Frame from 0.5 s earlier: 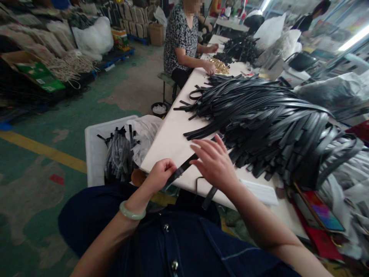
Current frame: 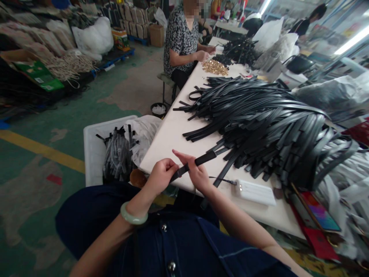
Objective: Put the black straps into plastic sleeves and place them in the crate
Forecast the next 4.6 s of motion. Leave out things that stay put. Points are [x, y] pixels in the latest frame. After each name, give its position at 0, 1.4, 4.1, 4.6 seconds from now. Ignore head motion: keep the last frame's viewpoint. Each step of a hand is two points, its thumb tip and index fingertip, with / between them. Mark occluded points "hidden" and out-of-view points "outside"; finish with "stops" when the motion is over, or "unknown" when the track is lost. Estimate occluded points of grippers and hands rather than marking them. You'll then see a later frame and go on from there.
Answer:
black strap: [199, 161] [168, 188] hidden hidden
clear plastic sleeve: [175, 176] [161, 191] hidden hidden
left hand: [182, 166]/[178, 171] [150, 197]/[148, 207] unknown
right hand: [192, 157]/[176, 154] [177, 186]/[179, 187] [185, 140]/[180, 135] [181, 146]/[180, 138]

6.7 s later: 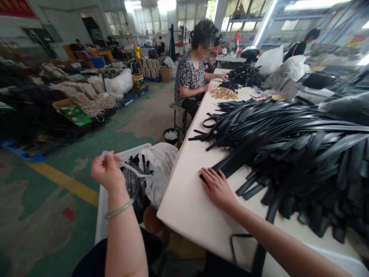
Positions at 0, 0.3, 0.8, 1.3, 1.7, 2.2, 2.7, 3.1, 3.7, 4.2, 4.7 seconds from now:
black strap: [226, 166] [234, 168] [257, 222] [260, 235] [253, 234] [243, 229] [244, 235] [243, 230] [245, 232] [240, 230] [247, 200]
clear plastic sleeve: [128, 167] [139, 259] outside [189, 275] [190, 276] [186, 272] [187, 269] [189, 270] [198, 273] outside [193, 224]
left hand: [110, 153]/[114, 151] [155, 205]/[153, 211] [187, 255]/[189, 264] [183, 258]/[187, 274] [189, 263]/[185, 276] [190, 266]/[182, 250] [182, 258]/[185, 248] [199, 276]/[190, 248] [198, 270]/[197, 261] [196, 262]/outside [199, 199]/[196, 206]
right hand: [206, 183]/[201, 170] [209, 181]/[206, 179] [219, 259]/[203, 262] outside outside/[193, 269] outside outside/[199, 273] [199, 271]/outside outside outside [207, 197]/[206, 215]

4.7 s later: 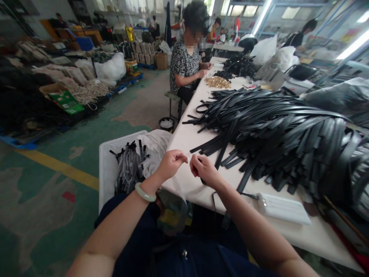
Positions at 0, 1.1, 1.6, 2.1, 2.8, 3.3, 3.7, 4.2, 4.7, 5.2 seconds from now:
black strap: [221, 155] [231, 172] [242, 162] [234, 180] [216, 176] [228, 168] [216, 174] [226, 169] [193, 166] [184, 170]
clear plastic sleeve: [182, 175] [176, 177] [147, 180] [151, 168] [187, 155] [189, 158] [184, 163] [185, 162] [179, 166] [177, 172]
left hand: [187, 159]/[184, 165] [132, 136]/[125, 147] unknown
right hand: [193, 155]/[192, 171] [194, 194]/[196, 196] [215, 171]/[211, 168] [209, 167]/[209, 171] [197, 153]/[198, 158] [194, 155]/[192, 161] [197, 158]/[196, 162] [195, 160]/[195, 163] [196, 171]/[197, 171] [187, 170]/[190, 171]

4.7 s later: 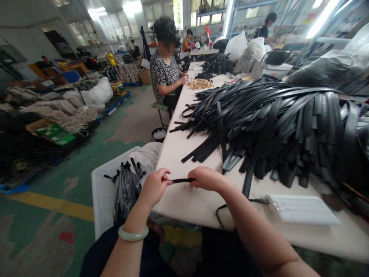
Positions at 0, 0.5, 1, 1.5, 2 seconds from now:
black strap: [184, 180] [174, 188] [158, 199] [165, 188] [163, 197]
clear plastic sleeve: [168, 185] [166, 193] [153, 204] [143, 203] [152, 204]
left hand: [170, 182]/[173, 176] [168, 192]/[172, 185] [155, 196]/[157, 188] [151, 195]/[153, 187] [154, 196]/[158, 189]
right hand: [189, 186]/[191, 184] [176, 188]/[182, 187] [166, 194]/[173, 189] [170, 187]/[177, 184] [170, 193]/[178, 189]

